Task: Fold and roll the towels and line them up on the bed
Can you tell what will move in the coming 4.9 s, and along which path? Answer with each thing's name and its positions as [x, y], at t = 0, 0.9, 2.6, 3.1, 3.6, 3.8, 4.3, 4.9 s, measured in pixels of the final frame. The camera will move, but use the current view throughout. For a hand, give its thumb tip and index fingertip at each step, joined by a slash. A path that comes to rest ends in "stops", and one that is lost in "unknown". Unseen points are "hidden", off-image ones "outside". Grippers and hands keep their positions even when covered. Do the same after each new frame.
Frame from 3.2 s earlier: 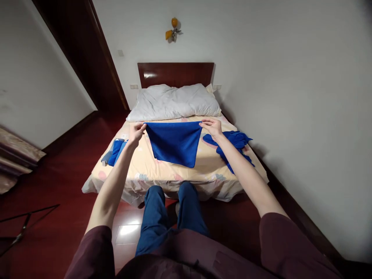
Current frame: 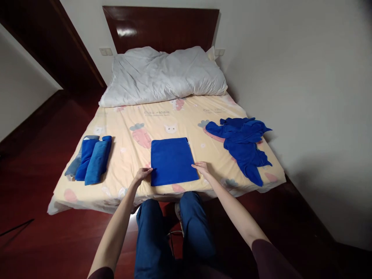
royal blue towel: [173, 161] [173, 162] [173, 162] [173, 163] [173, 170] [173, 173] [174, 170] [174, 169]
left hand: [155, 168]/[152, 172] [154, 138]/[154, 140] [156, 193]/[153, 182] unknown
right hand: [191, 165]/[194, 165] [186, 137]/[187, 140] [197, 180]/[198, 174] [196, 179]/[196, 181] [199, 188]/[199, 186] [200, 194]/[196, 189] [199, 192]/[195, 187] [199, 190]/[193, 183]

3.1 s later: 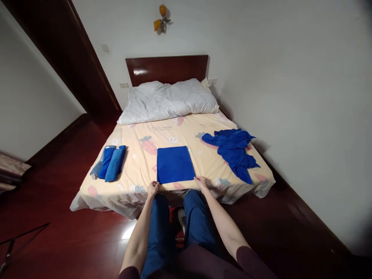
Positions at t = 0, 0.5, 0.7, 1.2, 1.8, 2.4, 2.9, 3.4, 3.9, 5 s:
right hand: [193, 176]/[194, 179] [196, 183]/[196, 182] [197, 189]/[194, 185] [197, 188]/[193, 184] [197, 186]/[191, 180] [195, 181]/[193, 181] [195, 178]/[194, 182] stops

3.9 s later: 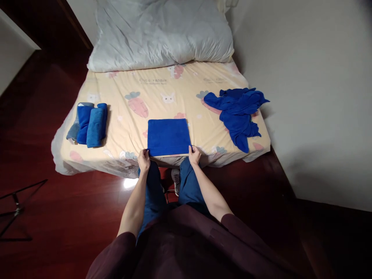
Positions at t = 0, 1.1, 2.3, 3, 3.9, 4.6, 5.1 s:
left hand: [148, 150]/[148, 150] [147, 150]/[150, 148] [149, 155]/[153, 146] [147, 155]/[149, 151] [145, 152]/[147, 148] [146, 151]/[148, 149] [155, 156]/[156, 147]
right hand: [190, 146]/[190, 147] [191, 145]/[191, 146] [192, 152]/[189, 144] [193, 151]/[191, 147] [193, 149]/[191, 147] [193, 149]/[191, 149] [184, 153]/[183, 146]

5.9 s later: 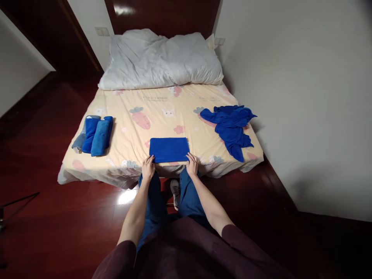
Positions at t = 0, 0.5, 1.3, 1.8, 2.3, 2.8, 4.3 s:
left hand: [153, 163]/[156, 157] [151, 164]/[153, 158] [149, 160]/[151, 156] [149, 159]/[149, 157] [149, 160]/[149, 158] [153, 163]/[156, 156] [150, 159]/[148, 152]
right hand: [189, 162]/[185, 155] [190, 161]/[190, 157] [191, 158]/[190, 157] [192, 156]/[192, 158] [192, 156]/[194, 160] [190, 159]/[188, 155] [190, 156]/[191, 152]

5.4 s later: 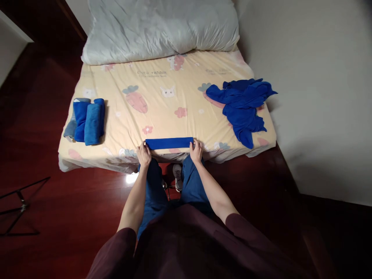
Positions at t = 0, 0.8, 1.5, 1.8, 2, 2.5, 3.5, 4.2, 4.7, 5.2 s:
royal blue towel: [169, 143] [169, 143] [169, 144] [168, 144] [168, 146] [154, 136] [83, 116] [91, 120] [98, 116] [113, 114]
left hand: [147, 145]/[146, 140] [154, 149]/[154, 141] [159, 155]/[158, 155] unknown
right hand: [191, 142]/[192, 139] [183, 147]/[180, 140] [188, 147]/[185, 142] [185, 145]/[182, 136] [184, 146]/[180, 138] [172, 146]/[171, 140] unknown

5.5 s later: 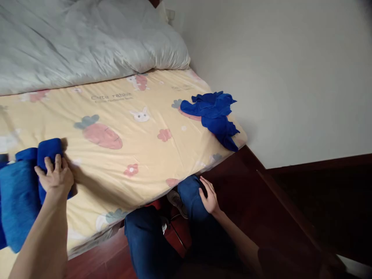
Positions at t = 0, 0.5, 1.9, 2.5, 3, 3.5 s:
royal blue towel: hidden hidden [225, 123] outside [268, 213] outside
left hand: [64, 169]/[64, 157] [167, 174]/[166, 165] [167, 176]/[165, 164] [166, 174]/[163, 165] [207, 269]/[203, 252] outside
right hand: [201, 189]/[199, 179] [202, 188]/[199, 179] [236, 147]/[232, 143] outside [289, 223]/[273, 199] outside

